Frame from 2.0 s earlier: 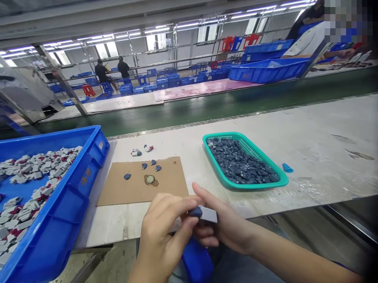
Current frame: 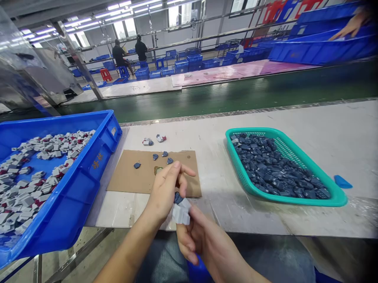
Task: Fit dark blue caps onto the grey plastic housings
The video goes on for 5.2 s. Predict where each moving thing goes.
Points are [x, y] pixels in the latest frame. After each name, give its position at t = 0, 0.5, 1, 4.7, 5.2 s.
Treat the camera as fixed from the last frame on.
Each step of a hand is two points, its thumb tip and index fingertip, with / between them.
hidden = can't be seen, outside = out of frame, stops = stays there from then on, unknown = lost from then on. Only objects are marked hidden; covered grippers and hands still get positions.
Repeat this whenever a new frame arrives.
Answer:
grey housing with dark blue cap: [181, 209] [177, 220] [196, 192] [205, 196] [207, 225]
left hand: [179, 161]/[194, 174] [174, 164]/[190, 178] [170, 180]/[176, 186] [210, 201]/[201, 172] [211, 236]/[206, 209]
right hand: [188, 202]/[179, 222] [179, 223]/[174, 226] [194, 188]/[195, 198] unknown

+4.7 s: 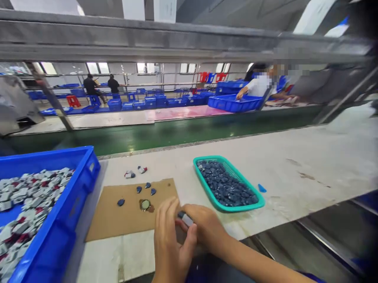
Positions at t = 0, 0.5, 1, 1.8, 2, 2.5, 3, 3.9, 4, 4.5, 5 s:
grey housing with dark blue cap: [185, 219] [191, 244] [183, 238] [184, 232] [182, 231] [173, 230] [171, 224] [178, 212] [178, 210] [175, 204] hidden
left hand: [190, 222]/[180, 199] [195, 253]/[188, 230] [190, 245]/[176, 220] [185, 241]/[181, 236] [183, 241]/[179, 241] [175, 238]/[171, 229] [171, 232]/[171, 222] [164, 194]/[169, 191] [164, 201]/[170, 199] [166, 217]/[171, 214] [164, 218]/[169, 220]

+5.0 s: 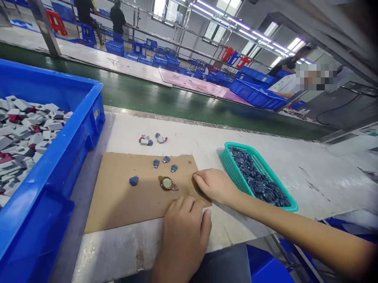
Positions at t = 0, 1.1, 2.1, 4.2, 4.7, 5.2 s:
left hand: [205, 211]/[207, 213] [203, 209]/[203, 212] [263, 256]/[287, 252] [217, 183]/[222, 191] [214, 184]/[219, 190] [224, 192]/[222, 189]
right hand: [196, 175]/[203, 187] [189, 177]/[197, 188] [268, 216]/[261, 238] [203, 204]/[202, 210] [200, 204]/[200, 208] unknown

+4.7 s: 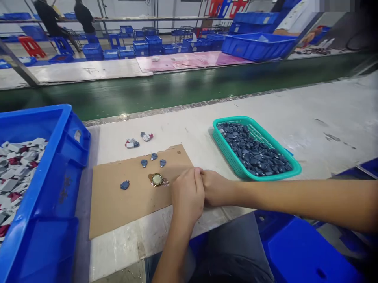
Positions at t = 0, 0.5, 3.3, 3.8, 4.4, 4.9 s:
grey plastic housing: hidden hidden hidden outside [156, 222] [136, 206]
dark blue cap: hidden hidden hidden hidden [183, 162] [161, 171]
left hand: [195, 169]/[204, 172] [199, 177]/[202, 172] unknown

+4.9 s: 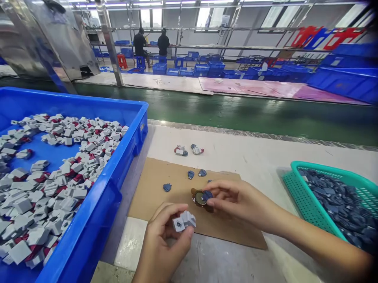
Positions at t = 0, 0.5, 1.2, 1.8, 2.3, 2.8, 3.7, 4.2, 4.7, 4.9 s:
grey plastic housing: [184, 222] [173, 211] [165, 209] [165, 208] [168, 209] [168, 211] hidden hidden [168, 215] [170, 214]
dark blue cap: [207, 196] [209, 191] [199, 197] [201, 198] [201, 199] [221, 194] stops
dark blue cap: hidden hidden hidden hidden hidden hidden hidden outside [303, 220] [231, 213]
left hand: [193, 223]/[185, 204] [161, 209]/[172, 194] [171, 214]/[163, 198] [170, 211]/[163, 199] [175, 212]/[166, 200] [176, 213]/[166, 200] unknown
right hand: [206, 199]/[201, 194] [207, 195]/[199, 194] [203, 197]/[203, 199] [209, 194]/[203, 195] [208, 197]/[204, 199] [224, 191]/[223, 194] [339, 203]/[325, 194] outside/[367, 208] [310, 221]/[291, 210] [241, 216]/[228, 208]

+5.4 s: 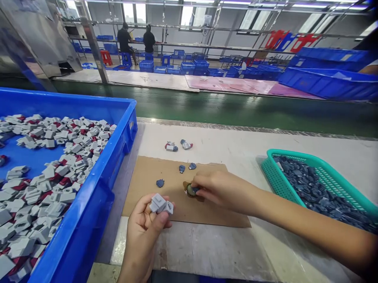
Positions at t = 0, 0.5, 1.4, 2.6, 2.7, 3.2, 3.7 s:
grey plastic housing: [161, 205] [163, 207] [165, 211] [170, 209] [166, 206] [162, 211] [210, 233]
dark blue cap: [194, 189] [188, 190] [180, 207] [181, 209] [178, 205] [156, 207] [198, 226]
left hand: [169, 206]/[159, 197] [172, 208]/[159, 197] [174, 215]/[162, 201] [180, 214]/[166, 201] [177, 211]/[164, 200] [158, 211]/[157, 200] [206, 234]/[202, 222]
right hand: [199, 189]/[196, 192] [192, 191]/[189, 193] [184, 212]/[180, 204] [182, 211]/[179, 207] [179, 209]/[174, 202] [181, 235]/[177, 244] [211, 245]/[206, 232]

